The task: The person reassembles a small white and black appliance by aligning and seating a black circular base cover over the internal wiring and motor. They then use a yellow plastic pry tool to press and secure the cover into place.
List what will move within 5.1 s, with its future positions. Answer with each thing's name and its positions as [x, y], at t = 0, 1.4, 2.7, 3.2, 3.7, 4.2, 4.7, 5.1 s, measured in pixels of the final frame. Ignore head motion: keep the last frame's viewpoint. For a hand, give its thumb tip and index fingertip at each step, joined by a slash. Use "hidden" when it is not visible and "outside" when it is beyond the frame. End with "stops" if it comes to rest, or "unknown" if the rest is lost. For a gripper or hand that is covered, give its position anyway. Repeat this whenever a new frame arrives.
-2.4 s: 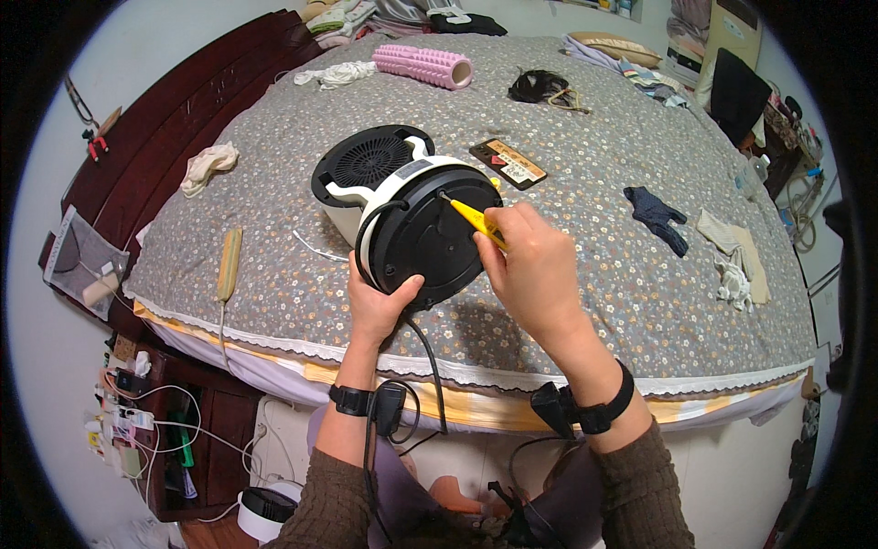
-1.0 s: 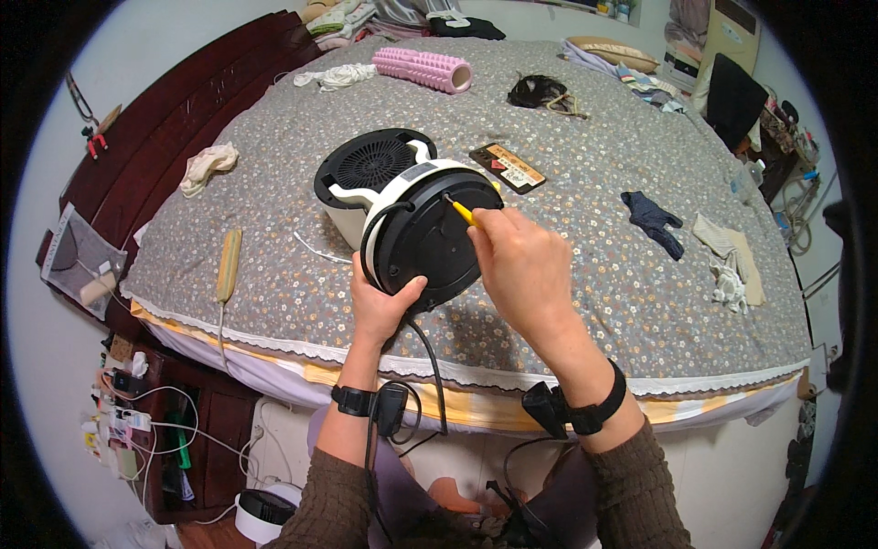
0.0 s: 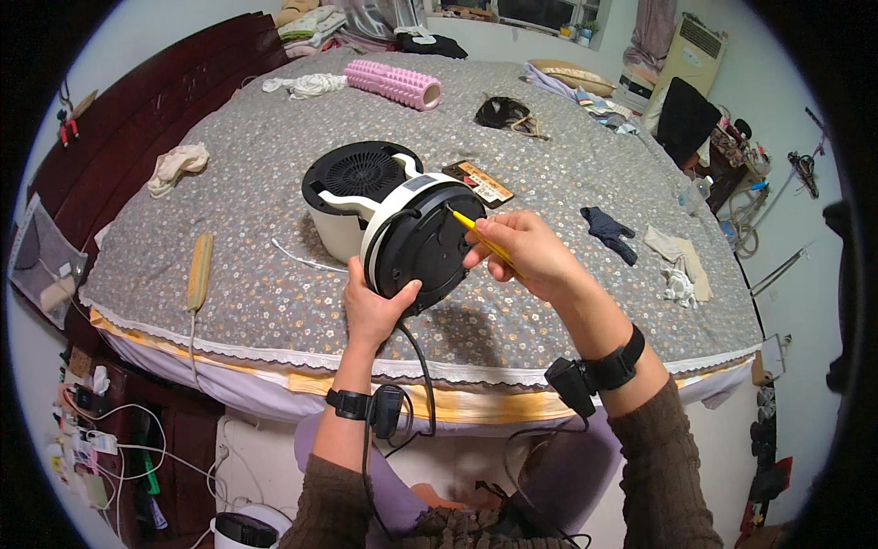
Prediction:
yellow screwdriver tool: [481, 237] [490, 251] [489, 254] [522, 331] [441, 302] [436, 296] stops
right hand: [476, 224]/[469, 244] [463, 218]/[455, 236] [464, 213]/[453, 226] [501, 310]/[490, 305] [442, 319]/[437, 292] [435, 307]/[432, 285] stops

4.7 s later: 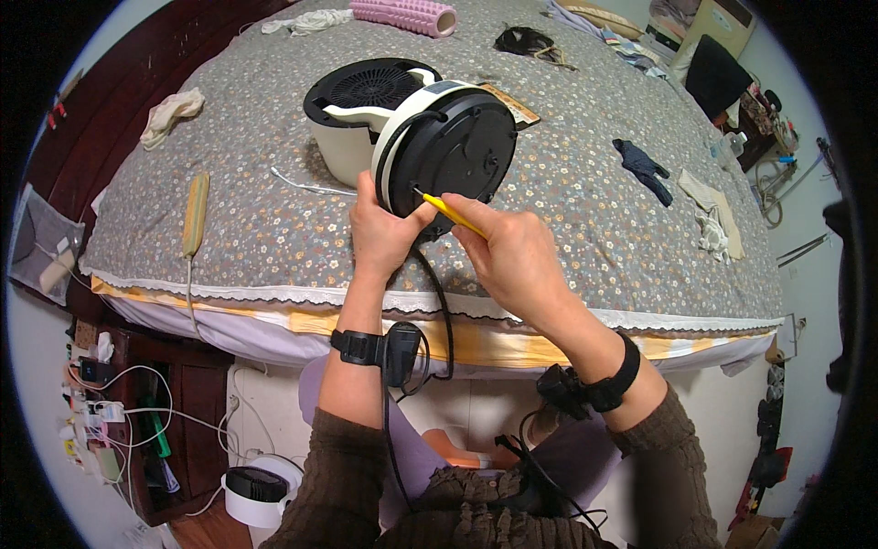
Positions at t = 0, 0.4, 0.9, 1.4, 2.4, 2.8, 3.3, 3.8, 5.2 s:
yellow screwdriver tool: [456, 217] [455, 216] [453, 214] [448, 213] [441, 208] [437, 206] [461, 232] [444, 207] [444, 210]
right hand: [461, 229]/[454, 200] [460, 228]/[453, 202] [456, 226]/[450, 206] [455, 223]/[450, 206] [442, 221]/[466, 215] [440, 214]/[457, 223] [433, 196]/[428, 220] [462, 225]/[469, 215] [451, 218]/[454, 209]

